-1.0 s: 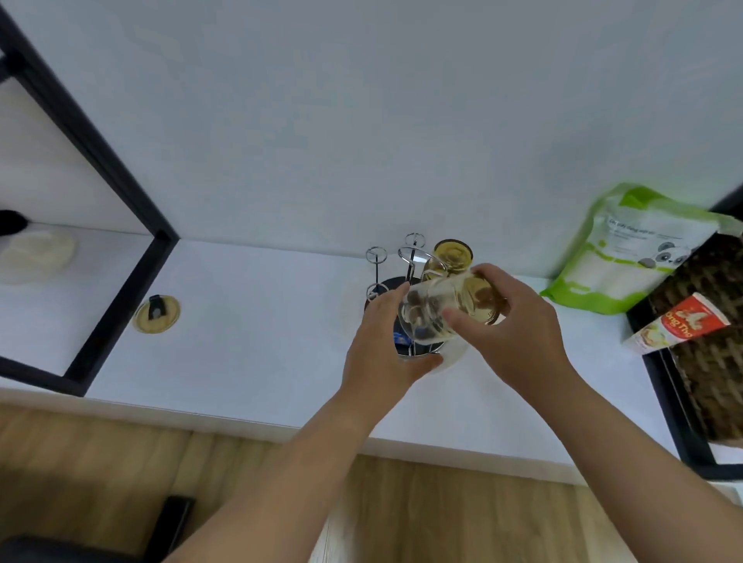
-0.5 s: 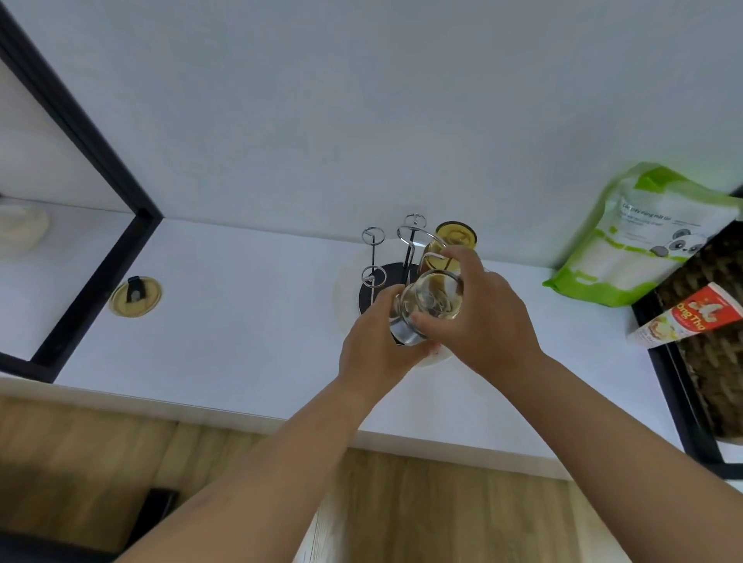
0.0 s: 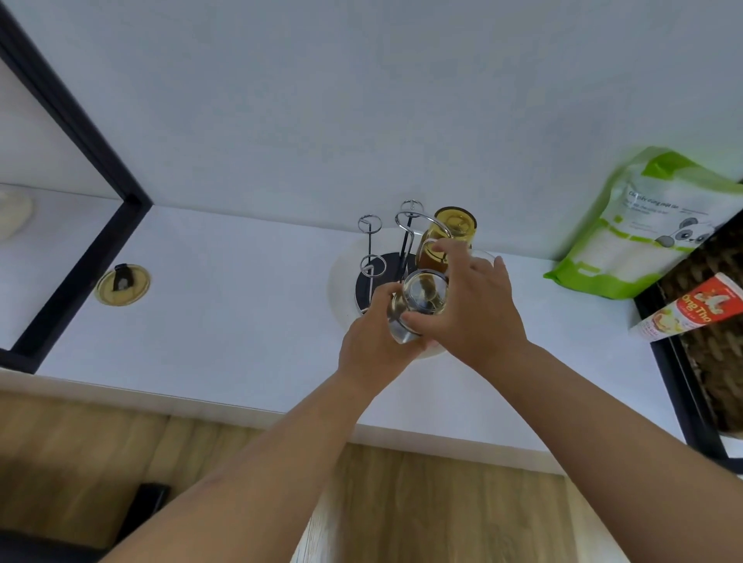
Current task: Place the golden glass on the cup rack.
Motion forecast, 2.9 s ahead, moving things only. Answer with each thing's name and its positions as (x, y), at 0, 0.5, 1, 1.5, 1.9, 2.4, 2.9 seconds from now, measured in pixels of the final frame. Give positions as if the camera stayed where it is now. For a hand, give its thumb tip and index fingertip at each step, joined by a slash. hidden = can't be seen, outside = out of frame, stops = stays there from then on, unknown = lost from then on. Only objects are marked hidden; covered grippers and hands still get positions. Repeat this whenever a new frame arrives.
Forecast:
pale golden glass: (418, 304) (412, 305) (407, 304) (414, 300) (385, 287) (367, 271) (366, 272)
clear glass: hidden hidden (458, 289) (459, 287) (435, 306) (408, 308) (405, 311)
dark amber glass: (449, 233) (449, 233) (449, 233) (449, 233) (465, 255) (450, 275) (449, 275)
left hand: (439, 334)/(404, 286) (428, 334)/(399, 289) (436, 338)/(380, 274) (448, 295)/(409, 259) (404, 290)/(387, 252) (374, 267)/(368, 235) (374, 277)/(365, 240)
right hand: (403, 315)/(436, 252) (393, 318)/(429, 249) (419, 310)/(432, 247) (449, 299)/(456, 255) (420, 319)/(438, 271) (402, 312)/(430, 255) (402, 310)/(432, 258)

